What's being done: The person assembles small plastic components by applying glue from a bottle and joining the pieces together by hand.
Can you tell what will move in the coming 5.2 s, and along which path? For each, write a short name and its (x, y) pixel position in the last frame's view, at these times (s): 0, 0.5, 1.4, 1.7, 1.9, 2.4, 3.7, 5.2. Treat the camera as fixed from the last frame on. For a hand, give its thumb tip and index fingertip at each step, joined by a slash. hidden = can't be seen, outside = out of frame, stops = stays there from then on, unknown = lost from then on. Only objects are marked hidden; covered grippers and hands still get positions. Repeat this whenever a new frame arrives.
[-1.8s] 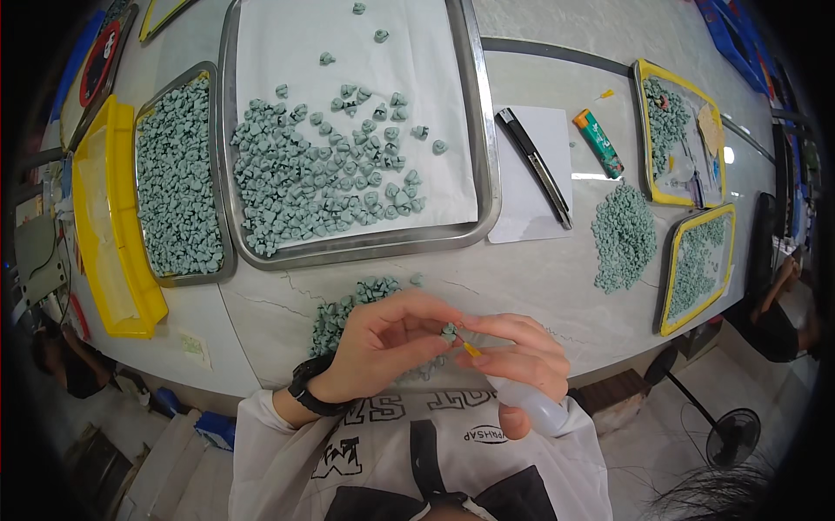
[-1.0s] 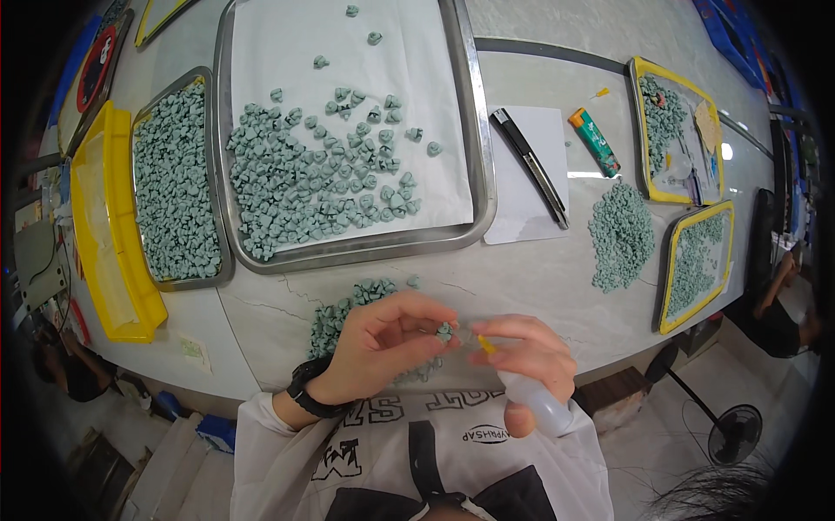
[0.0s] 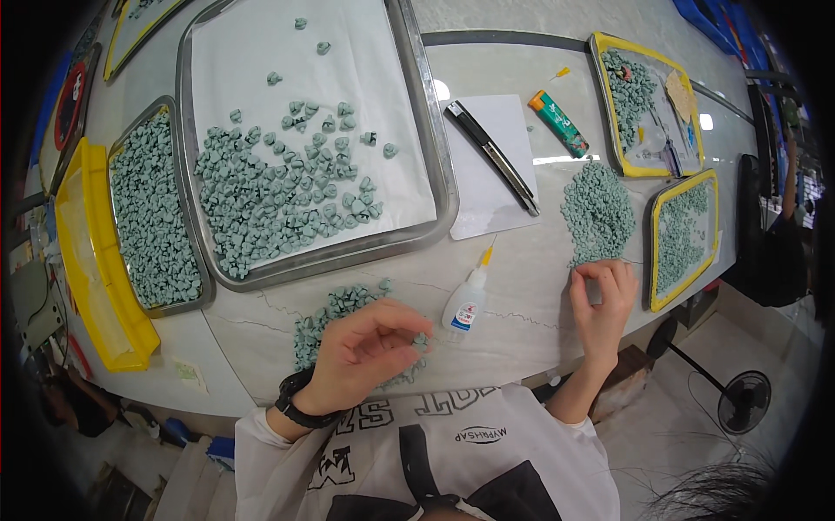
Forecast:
small green plastic piece: (421, 343) (427, 351) (438, 356) (439, 361) (439, 367) hidden (429, 340) (420, 340)
tiny green plastic part: hidden hidden (550, 231) (534, 265) (512, 285) (443, 341) (439, 334) (425, 338)
left hand: (408, 355)/(423, 328) (415, 364)/(434, 332) (426, 373)/(447, 329) (427, 375)/(448, 333) (428, 382)/(451, 347) (426, 383)/(450, 343) (417, 359)/(427, 329) (413, 352)/(417, 331)
right hand: (578, 278)/(583, 274) (579, 281)/(586, 276) (557, 245)/(565, 232) (531, 278)/(537, 268) (454, 356)/(450, 340) (450, 348)/(453, 338) (442, 348)/(449, 340) (430, 338)/(440, 334)

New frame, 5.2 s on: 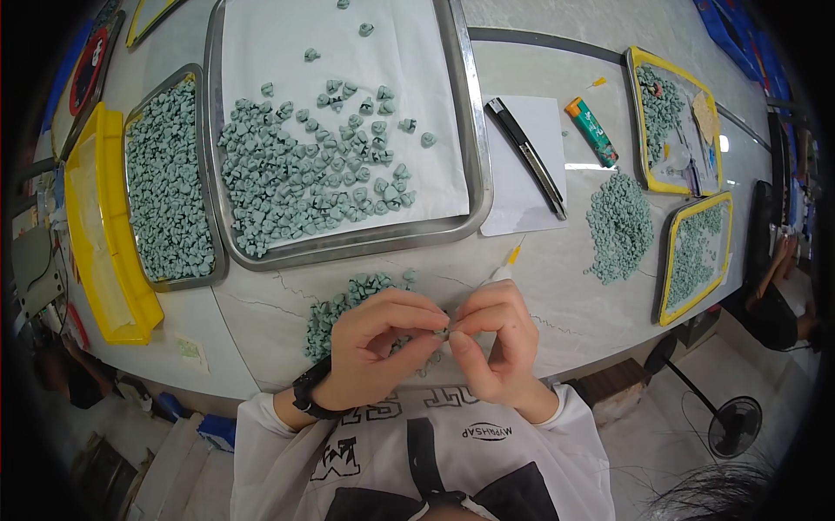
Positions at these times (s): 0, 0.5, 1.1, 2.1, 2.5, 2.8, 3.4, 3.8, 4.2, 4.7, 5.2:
glue bottle with yellow nozzle: (501, 276) (501, 276) (501, 276) (501, 276) (501, 276) (501, 276) (501, 276) (501, 276) (501, 276) (490, 305) (491, 340)
small green plastic piece: (442, 333) (440, 327) (439, 321) (439, 322) (437, 325) (440, 323) (440, 324) (439, 323) (382, 243) hidden hidden
tiny green plastic part: (447, 332) (444, 327) (441, 321) (440, 322) (439, 325) (441, 323) (441, 324) (440, 323) (382, 243) hidden hidden
left hand: (433, 346)/(441, 324) (426, 335)/(437, 317) (424, 334)/(437, 312) (429, 331)/(434, 297) (425, 333)/(441, 307) (425, 336)/(441, 310) (426, 337)/(443, 312) (428, 333)/(442, 311) (389, 293)/(394, 259) (399, 290)/(421, 272) (404, 289)/(420, 271)
right hand: (452, 333)/(463, 329) (454, 330)/(459, 324) (453, 329)/(454, 319) (447, 326)/(455, 313) (456, 320)/(458, 311) (453, 329)/(458, 315) (450, 330)/(457, 322) (450, 327)/(455, 320) (484, 326)/(499, 299) (486, 338)/(489, 277) (461, 326)/(479, 304)

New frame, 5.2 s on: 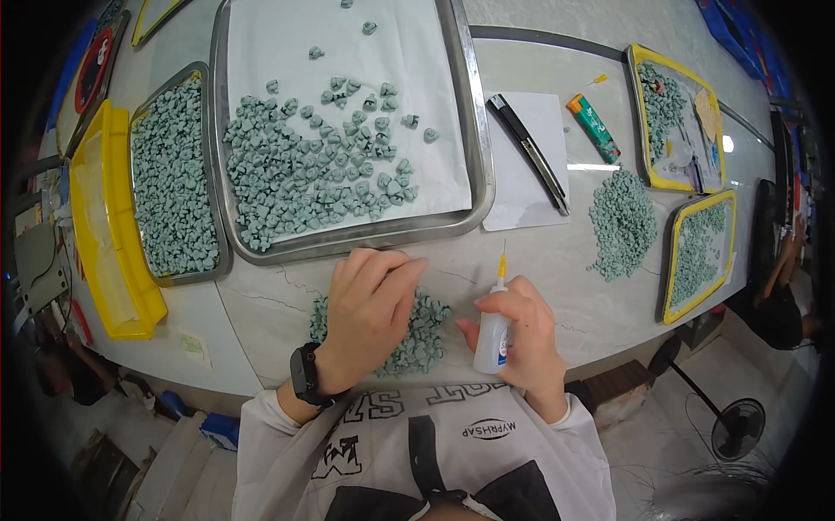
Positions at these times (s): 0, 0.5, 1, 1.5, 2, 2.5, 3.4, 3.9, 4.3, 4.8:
glue bottle with yellow nozzle: (493, 335) (487, 333) (496, 374) (493, 366) (497, 384) (515, 390) (532, 388) (532, 387) (531, 385) (498, 290)
left hand: (406, 284)/(423, 266) (408, 289)/(425, 269) (432, 333)/(446, 312) (435, 337)/(458, 311) (436, 342)/(452, 322) (434, 336)/(455, 315) (429, 325)/(449, 305) (428, 325)/(448, 305) (430, 323)/(447, 303) (422, 322)/(443, 303)
right hand: (464, 322)/(481, 299) (458, 325)/(473, 300) (450, 346)/(475, 340) (450, 354)/(457, 340) (447, 361)/(462, 352) (455, 395)/(480, 355) (512, 407)/(485, 350) (510, 401)/(484, 347) (509, 397)/(487, 348) (516, 285)/(511, 256)

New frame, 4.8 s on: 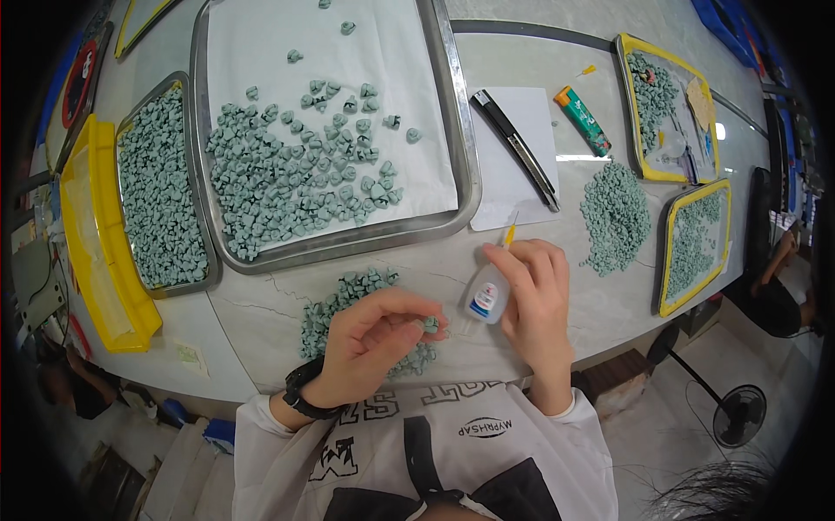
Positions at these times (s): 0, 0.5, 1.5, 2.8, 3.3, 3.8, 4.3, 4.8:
glue bottle with yellow nozzle: (488, 292) (487, 265) stops
small green plastic piece: (431, 324) (438, 331) (453, 351) (456, 351) (415, 311) (412, 308) (443, 339) (444, 345)
tiny green plastic part: hidden hidden (560, 288) (470, 326) hidden hidden hidden hidden
left hand: (411, 328)/(431, 308) (418, 337)/(438, 312) (434, 353)/(460, 320) (433, 354)/(466, 330) (405, 321)/(425, 292) (397, 310)/(413, 271) (425, 341)/(451, 312) (429, 345)/(457, 322)
right hand: (507, 285)/(500, 256) (582, 272)/(591, 271) (563, 290)/(575, 286) (477, 332)/(485, 319) (472, 296)/(471, 287) (446, 294)/(442, 285) (456, 324)/(447, 312) (467, 335)/(451, 318)

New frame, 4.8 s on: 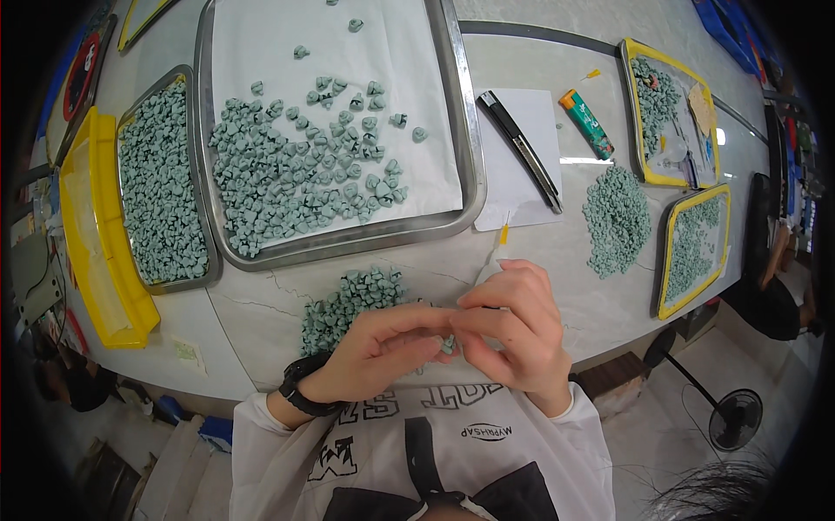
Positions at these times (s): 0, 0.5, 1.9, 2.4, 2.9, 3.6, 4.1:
small green plastic piece: (447, 344) (445, 343) (437, 321) (442, 332) stops
tiny green plastic part: hidden hidden (465, 334) (447, 332) stops
left hand: (433, 344)/(460, 321) (430, 344)/(458, 321) (423, 329)/(438, 290) (424, 337)/(444, 318) stops
right hand: (470, 334)/(455, 317) (466, 330)/(468, 319) (467, 337)/(477, 326) (455, 336)/(461, 326) stops

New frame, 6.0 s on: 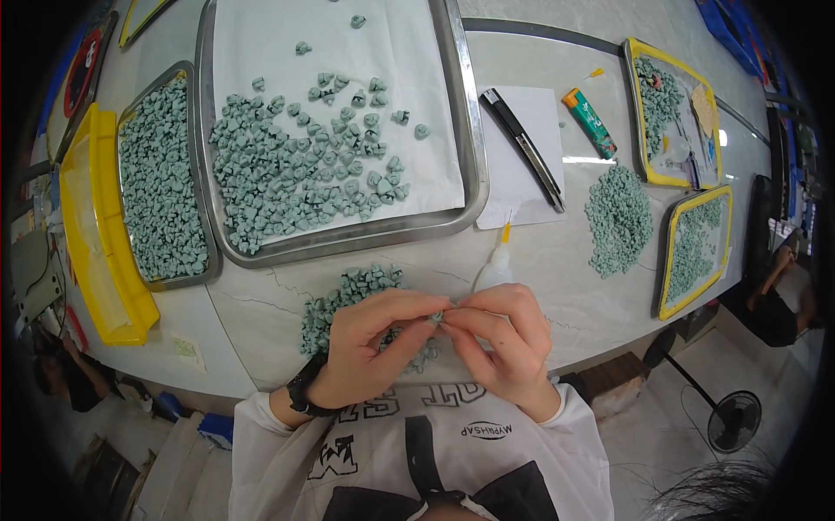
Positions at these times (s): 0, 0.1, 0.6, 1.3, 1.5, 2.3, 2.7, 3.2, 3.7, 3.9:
bunch of assembled green plastic pieces: (363, 158) (363, 158) (363, 158) (363, 158) (363, 158) (363, 158) (331, 129) (322, 128) stops
left hand: (421, 326)/(441, 302) (424, 328)/(441, 302) (421, 329)/(438, 305) (420, 326)/(439, 305) (421, 327)/(439, 304) (349, 230)/(339, 181) (418, 192)/(436, 141) (422, 174)/(436, 114) (376, 189)/(390, 155) (376, 170)/(389, 131)
right hand: (454, 325)/(454, 314) (453, 326)/(453, 316) (452, 329)/(450, 319) (450, 328)/(450, 316) (450, 328)/(450, 315) outside (515, 240)/(490, 219) (528, 268)/(517, 261) (519, 296)/(511, 290) (513, 302)/(505, 295)

